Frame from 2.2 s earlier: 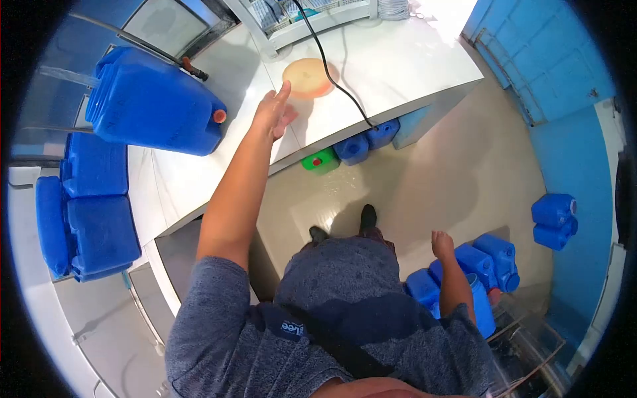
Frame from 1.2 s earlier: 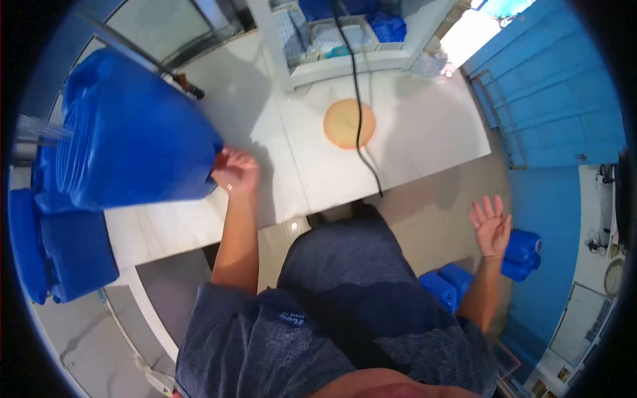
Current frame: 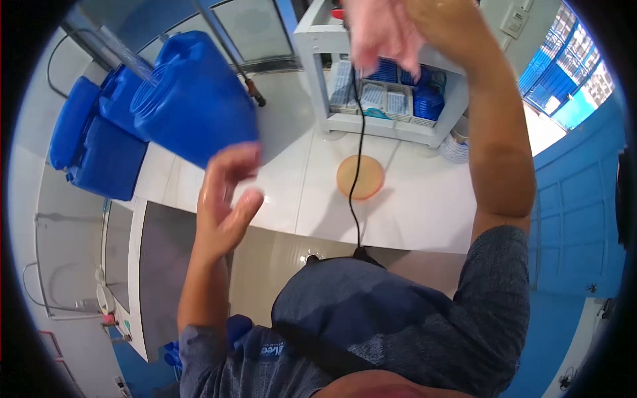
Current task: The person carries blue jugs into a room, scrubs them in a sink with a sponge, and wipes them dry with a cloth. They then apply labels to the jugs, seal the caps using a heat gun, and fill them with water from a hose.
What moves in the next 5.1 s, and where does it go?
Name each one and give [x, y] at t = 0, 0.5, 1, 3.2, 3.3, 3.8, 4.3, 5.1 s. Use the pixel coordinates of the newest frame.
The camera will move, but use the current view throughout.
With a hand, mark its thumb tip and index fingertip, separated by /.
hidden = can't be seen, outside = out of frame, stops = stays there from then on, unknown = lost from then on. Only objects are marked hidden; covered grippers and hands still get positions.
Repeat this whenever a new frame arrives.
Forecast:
pink cloth: [383, 35] [282, 204] [286, 208] [317, 155] [328, 174] [299, 177] [297, 190] [315, 129]
left hand: [265, 194]/[246, 150] [230, 197]/[232, 196] [233, 185]/[267, 182] [276, 215]/[275, 203] [257, 245]/[265, 230] [304, 205]/[301, 192] [200, 171]/[219, 161] [318, 203]/[315, 146]
right hand: outside [293, 239]/[315, 226] [343, 212]/[288, 171] [299, 173]/[292, 153] [308, 186]/[305, 155] [276, 166]/[279, 157] [276, 199]/[269, 166] [286, 136]/[290, 133]

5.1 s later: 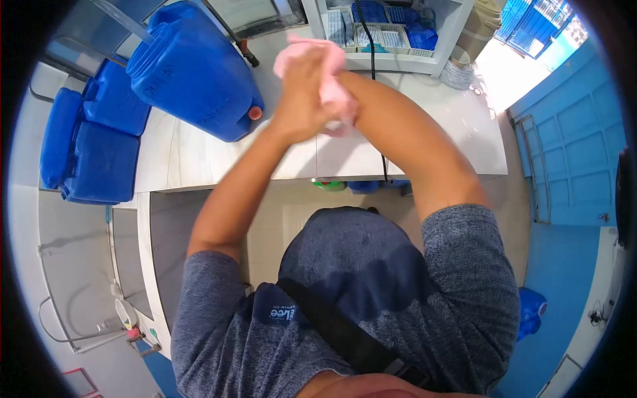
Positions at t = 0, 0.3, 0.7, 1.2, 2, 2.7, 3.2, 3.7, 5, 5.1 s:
pink cloth: [320, 72] [318, 74] [333, 96] [313, 92] [271, 83] [331, 130] [499, 36] outside stops
left hand: [353, 117]/[342, 60] [348, 84]/[355, 76] [352, 126]/[349, 95] [311, 97]/[334, 94] [263, 91]/[278, 76] [343, 137]/[335, 127] [347, 118]/[337, 97] [244, 118]/[271, 117] [353, 45]/[351, 42] [356, 38]/[353, 37]
right hand: [294, 81]/[297, 78] [308, 93]/[306, 91] [306, 89]/[305, 86] [295, 68]/[295, 61] [316, 86]/[276, 87] [351, 167]/[345, 117] [495, 23]/[482, 16] outside [366, 26]/[374, 25] [371, 23]/[377, 22]

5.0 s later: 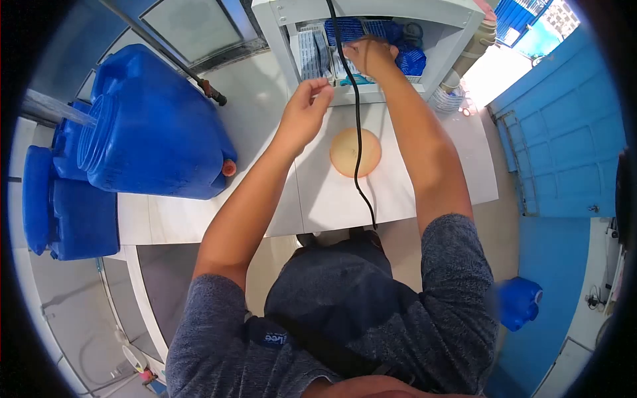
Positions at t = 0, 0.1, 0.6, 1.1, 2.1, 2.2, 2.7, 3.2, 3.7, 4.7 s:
red and black heat gun: hidden hidden hidden hidden outside outside outside [344, 139] [323, 144] [323, 133]
printed plastic cap seal: hidden [347, 45] [300, 126] [296, 161] [222, 191] [222, 188] [229, 173] stops
left hand: [331, 90]/[328, 81] [335, 79]/[331, 74] [296, 117]/[302, 113] [301, 157]/[298, 140] [220, 195]/[220, 197] [221, 192]/[221, 195] [227, 174]/[227, 177] [239, 174]/[219, 178] [240, 177]/[225, 176] [237, 167]/[222, 172]
right hand: [344, 53]/[353, 50] [350, 51]/[356, 46] [335, 67]/[343, 65] [306, 153]/[313, 148] outside outside unknown

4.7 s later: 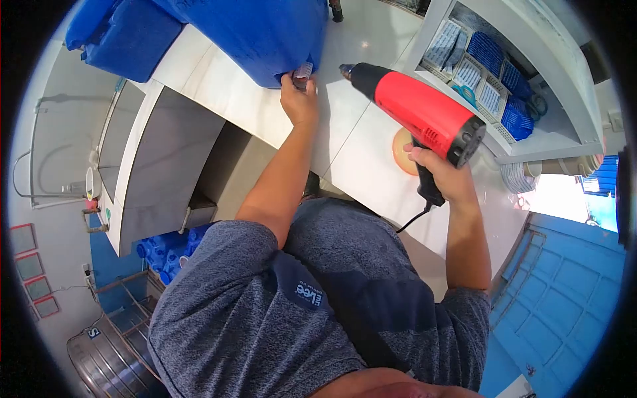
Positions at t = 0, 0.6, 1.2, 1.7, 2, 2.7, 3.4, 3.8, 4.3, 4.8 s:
pink cloth: hidden hidden hidden hidden hidden hidden hidden [613, 155] hidden [489, 361]
red and black heat gun: [418, 111] [392, 95] [394, 103] hidden outside [527, 2] stops
open blue water jug with spigot: [261, 36] [261, 36] [261, 36] [261, 36] outside outside [259, 1] outside stops
left hand: [312, 78]/[295, 72] [311, 81]/[293, 72] [302, 85]/[289, 79] outside outside outside outside [201, 145]/[206, 128] [355, 185]/[394, 114] [545, 222]/[533, 203]
right hand: [413, 153]/[415, 131] [389, 126]/[386, 113] [394, 139]/[385, 118] [573, 39]/[571, 52] [535, 7]/[546, 5] [333, 1]/outside unknown

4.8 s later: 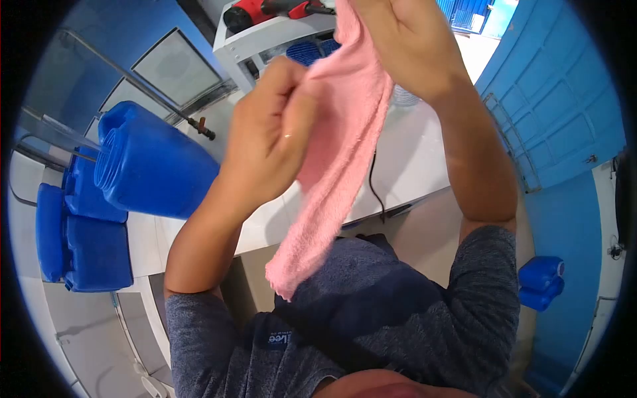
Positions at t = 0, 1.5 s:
pink cloth: [338, 149] [212, 173]
left hand: [318, 89]/[312, 94] [100, 198]/[107, 175]
right hand: outside [194, 132]/[192, 123]

